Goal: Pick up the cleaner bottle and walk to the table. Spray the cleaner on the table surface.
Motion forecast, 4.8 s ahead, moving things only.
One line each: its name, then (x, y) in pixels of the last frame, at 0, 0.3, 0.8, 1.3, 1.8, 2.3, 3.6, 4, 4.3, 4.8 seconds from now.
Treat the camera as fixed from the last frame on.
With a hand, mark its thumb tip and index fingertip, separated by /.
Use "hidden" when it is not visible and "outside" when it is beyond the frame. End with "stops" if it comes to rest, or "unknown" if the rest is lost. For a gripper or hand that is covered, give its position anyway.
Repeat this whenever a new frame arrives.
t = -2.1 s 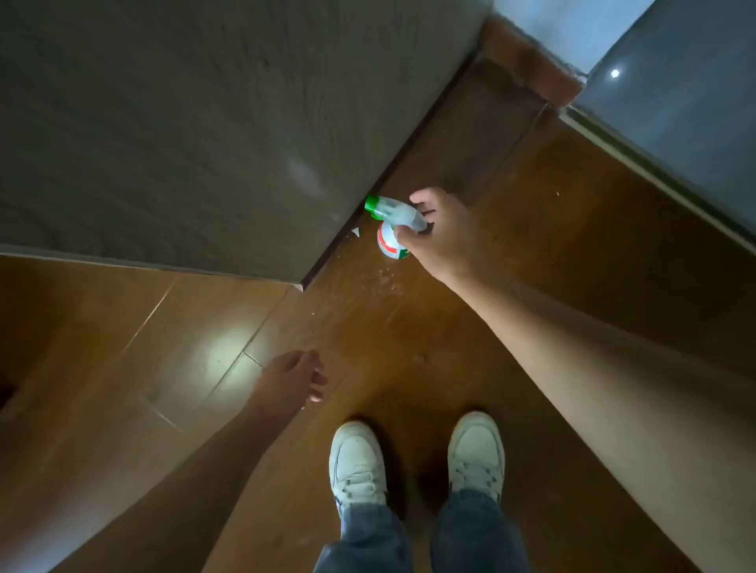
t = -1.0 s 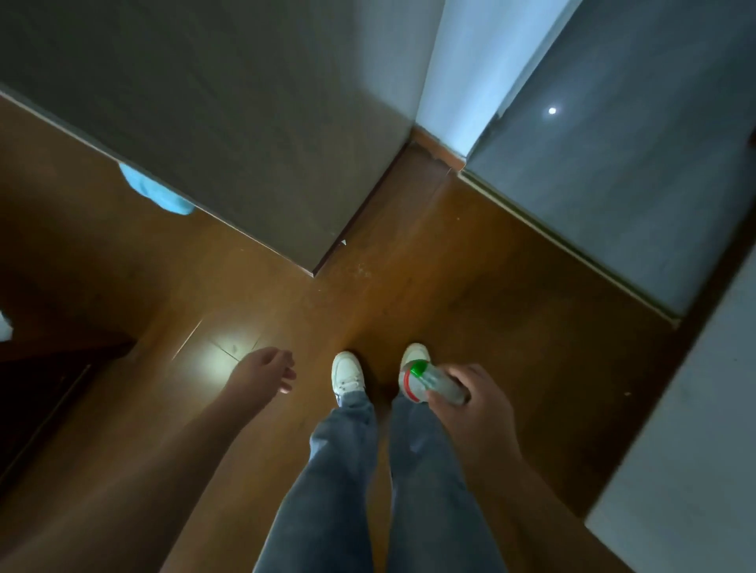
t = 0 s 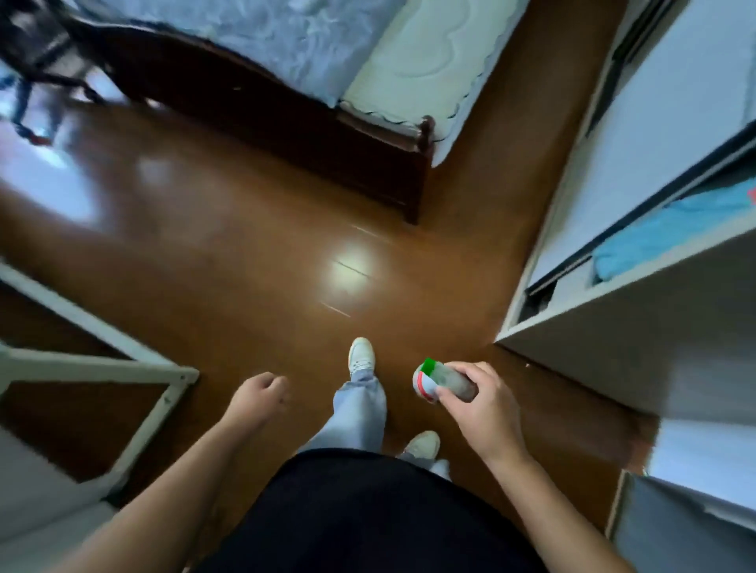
white spray bottle with green nozzle: (435, 382) (327, 372) (243, 274) (148, 195) (39, 176) outside outside outside outside outside
left hand: (284, 381)/(290, 395) (193, 473)/(206, 480) (171, 336)/(182, 342) (110, 364)/(128, 363) (70, 344)/(85, 342) outside outside outside outside outside
right hand: (437, 391)/(443, 373) (343, 370)/(338, 353) (250, 275)/(245, 261) (149, 196)/(143, 189) (36, 169)/(32, 165) outside outside outside outside outside

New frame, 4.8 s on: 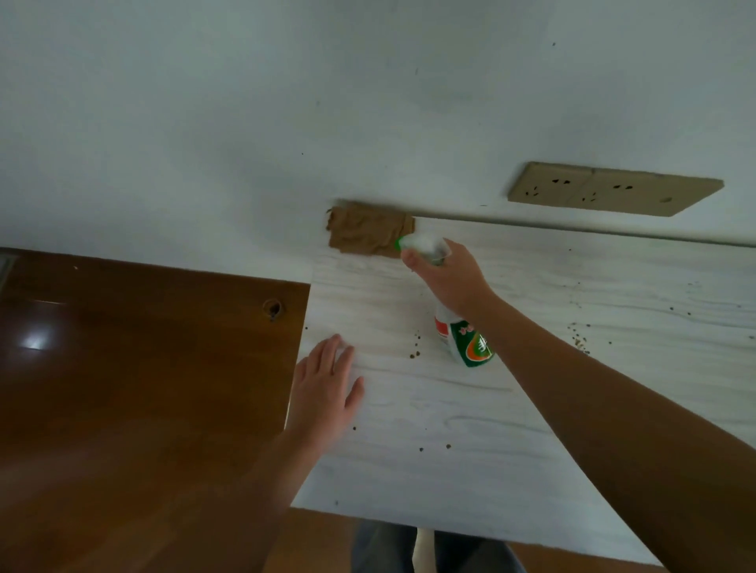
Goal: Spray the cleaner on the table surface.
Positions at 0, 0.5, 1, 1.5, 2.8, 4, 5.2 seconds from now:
white spray bottle with green nozzle: (452, 313) (448, 294) (440, 291) (463, 294) (473, 298) (481, 206) (476, 212)
right hand: (402, 248)/(416, 262) (397, 223)/(412, 245) (393, 218)/(407, 237) (414, 218)/(432, 243) (430, 220)/(439, 241) (494, 189)/(512, 164) (499, 358)/(493, 363)

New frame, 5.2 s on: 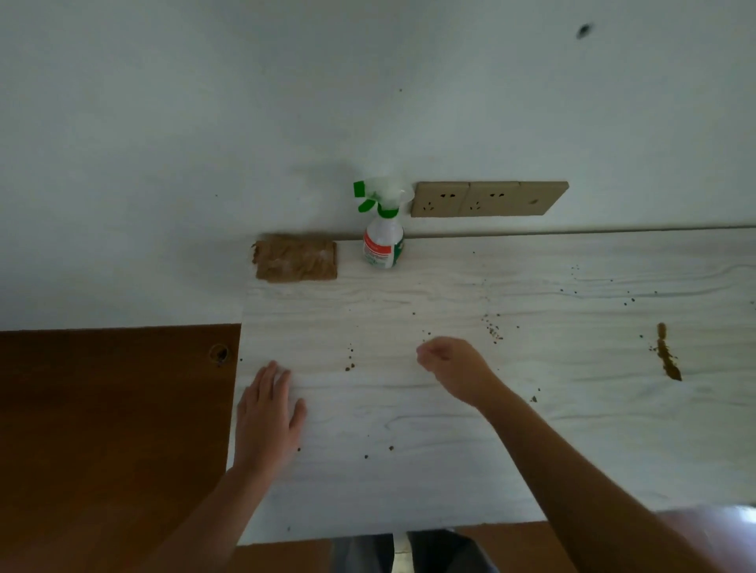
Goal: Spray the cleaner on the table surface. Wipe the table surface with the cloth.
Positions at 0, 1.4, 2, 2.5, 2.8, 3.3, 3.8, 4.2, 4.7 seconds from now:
brown folded cloth: (295, 259) (295, 259) (288, 257) (297, 258) (297, 283) (277, 310) (272, 321) (284, 277) (283, 279)
left hand: (299, 400)/(286, 375) (218, 361)/(223, 346) (201, 345)/(210, 333) (224, 346)/(227, 335) (225, 381)/(223, 358) (265, 444)/(255, 410) (273, 456)/(253, 421) stops
right hand: (421, 356)/(416, 361) (319, 268)/(342, 260) (308, 246)/(309, 249) (292, 283)/(296, 275) (288, 289)/(294, 260) (267, 325)/(263, 292) (269, 340)/(257, 311) (273, 292)/(272, 264) (270, 294)/(272, 266)

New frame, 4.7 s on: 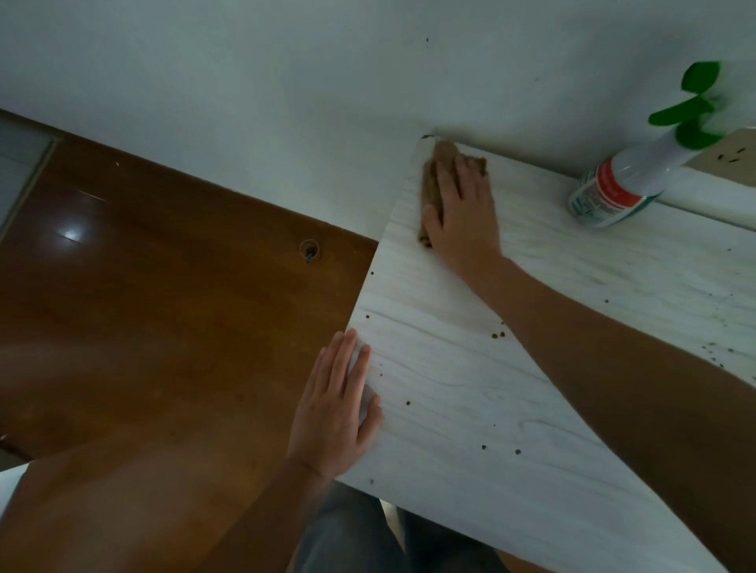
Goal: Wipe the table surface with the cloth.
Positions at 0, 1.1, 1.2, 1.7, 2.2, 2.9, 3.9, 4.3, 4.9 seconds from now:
brown folded cloth: (446, 191) (456, 231) (464, 202) (407, 287) (396, 254) (412, 243) (478, 308) (524, 250) (532, 257)
left hand: (377, 392)/(364, 345) (380, 414)/(375, 364) stops
right hand: (430, 204)/(443, 169) (451, 248)/(456, 211) (451, 216)/(464, 181) (421, 310)/(402, 274) (406, 275)/(391, 241) (423, 262)/(409, 228) (478, 330)/(475, 286) (510, 270)/(527, 234) (519, 276)/(532, 239)

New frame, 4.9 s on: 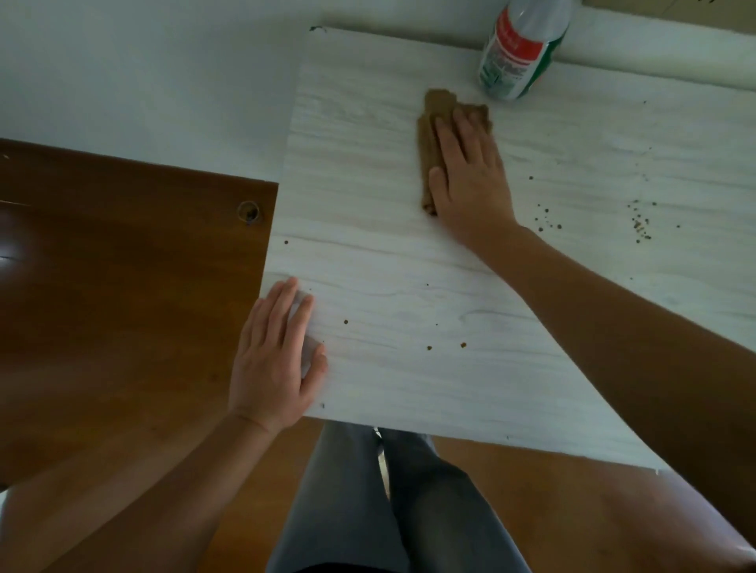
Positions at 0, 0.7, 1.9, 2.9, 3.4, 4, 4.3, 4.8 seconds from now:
brown folded cloth: (449, 147) (429, 318) (379, 292) (373, 345) (277, 263) (290, 241) (291, 373) (253, 383)
left hand: (320, 341)/(304, 294) (320, 342)/(302, 296) (320, 340)/(302, 294) (305, 354)/(296, 319) (296, 386)/(290, 352) (289, 399)/(280, 363) (248, 414)/(240, 384) (208, 417)/(198, 387)
right hand: (437, 168)/(446, 126) (432, 343)/(428, 293) (378, 318)/(375, 272) (380, 367)/(364, 323) (276, 289)/(269, 243) (282, 263)/(278, 219) (315, 405)/(290, 366) (272, 418)/(250, 377)

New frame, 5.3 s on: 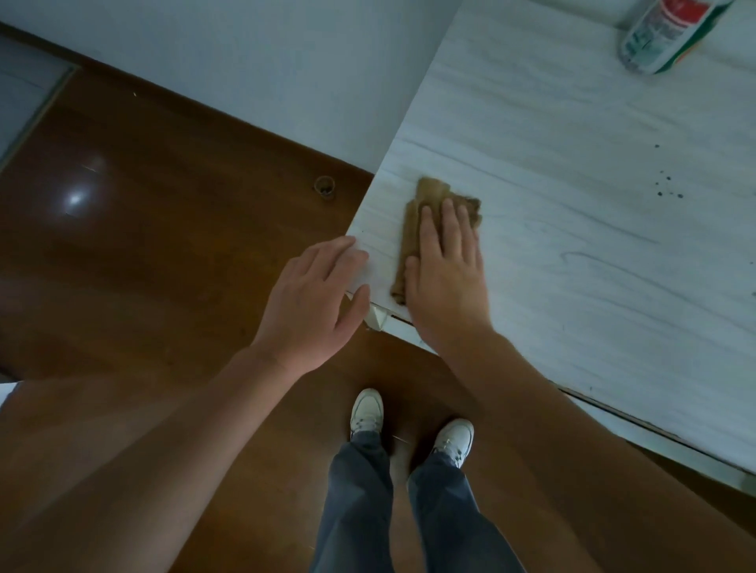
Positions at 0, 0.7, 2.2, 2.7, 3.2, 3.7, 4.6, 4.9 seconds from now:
brown folded cloth: (432, 234) (592, 222) (683, 131) (668, 175) (572, 178) (653, 140) (624, 177) (640, 152)
left hand: (363, 285)/(360, 256) (501, 230)/(494, 198) (503, 230)/(497, 190) stops
right hand: (415, 254)/(433, 210) (582, 235)/(601, 196) (668, 139)/(686, 111) (665, 195)/(670, 159) (578, 216)/(572, 176) (653, 159)/(660, 131) (640, 218)/(626, 179) (627, 192)/(625, 162)

